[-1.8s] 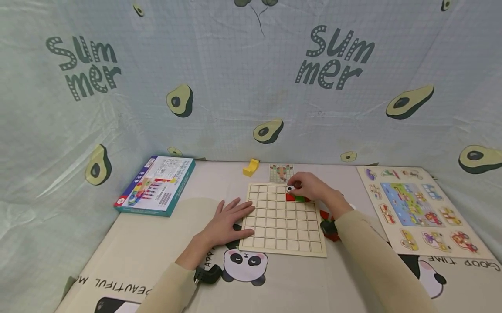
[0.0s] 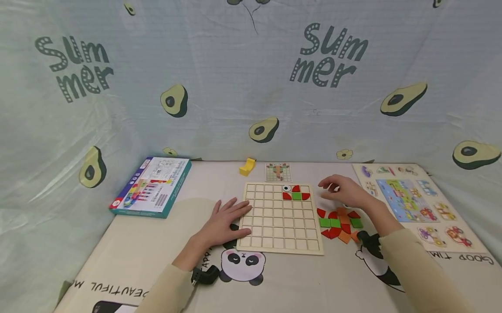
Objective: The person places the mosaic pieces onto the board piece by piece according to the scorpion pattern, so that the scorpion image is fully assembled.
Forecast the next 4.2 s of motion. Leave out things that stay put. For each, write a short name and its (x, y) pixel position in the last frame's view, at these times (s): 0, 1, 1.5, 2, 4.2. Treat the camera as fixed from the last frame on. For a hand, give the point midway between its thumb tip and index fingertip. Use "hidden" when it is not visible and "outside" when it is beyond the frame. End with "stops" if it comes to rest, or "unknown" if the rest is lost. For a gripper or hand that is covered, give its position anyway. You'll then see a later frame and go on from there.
orange square tile: (343, 212) (343, 212) (342, 212) (342, 212) (279, 194)
right hand: (316, 192) (333, 214) (332, 214) (335, 215) (274, 191)

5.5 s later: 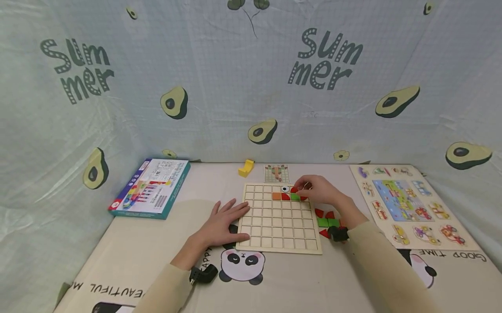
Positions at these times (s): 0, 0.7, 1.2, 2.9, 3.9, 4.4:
red quarter-circle tile: (330, 215) (330, 215) (330, 215) (324, 206) (282, 196) (269, 194)
right hand: (292, 191) (319, 196) (330, 200) (322, 204) (279, 193) (267, 190)

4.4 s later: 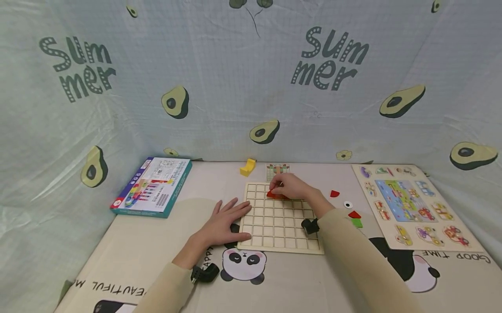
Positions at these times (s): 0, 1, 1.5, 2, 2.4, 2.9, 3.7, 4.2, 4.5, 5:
white round eye piece: (348, 205) (348, 205) (348, 205) (348, 205) (348, 205) (348, 205) (348, 205) (340, 203) (329, 199) (311, 195)
right hand: (268, 191) (267, 192) (276, 188) (297, 184) (317, 189) (334, 199) (342, 206) (336, 201) (325, 197) (307, 193)

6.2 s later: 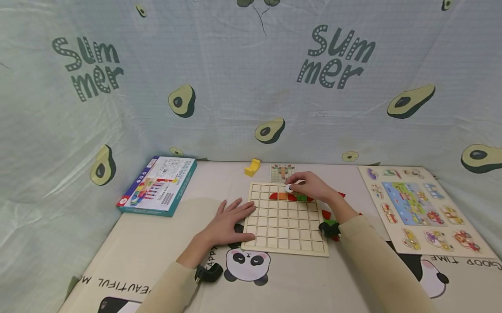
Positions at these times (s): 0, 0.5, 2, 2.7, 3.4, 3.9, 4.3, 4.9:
white round eye piece: (289, 189) (281, 187) (274, 188) stops
right hand: (284, 186) (277, 185) (270, 185) (289, 177) (316, 183) (328, 187) (330, 197) (332, 215)

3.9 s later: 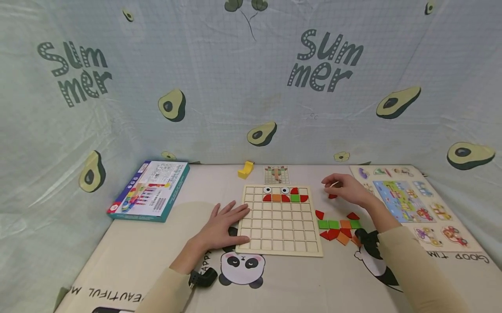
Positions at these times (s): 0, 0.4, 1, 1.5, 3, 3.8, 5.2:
green square tile: (333, 224) (333, 224) (333, 224) (334, 224) (302, 201) (270, 190) (258, 197)
right hand: (320, 188) (322, 198) (325, 216) (326, 224) (297, 198) (266, 188) (254, 194)

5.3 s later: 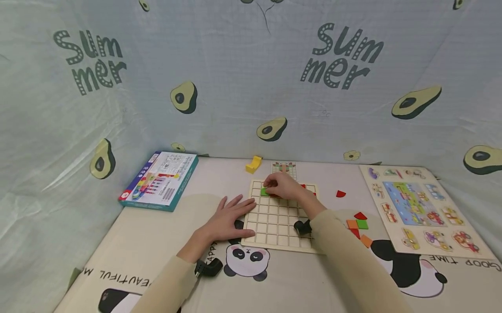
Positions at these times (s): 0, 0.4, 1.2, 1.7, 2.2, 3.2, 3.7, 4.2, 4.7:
red quarter-circle tile: (360, 216) (360, 216) hidden hidden hidden (359, 215) (359, 215) (352, 210) (326, 201)
right hand: (262, 189) (275, 187) (327, 203) (336, 213) (343, 219) (353, 216) (353, 216) (347, 210) (321, 199)

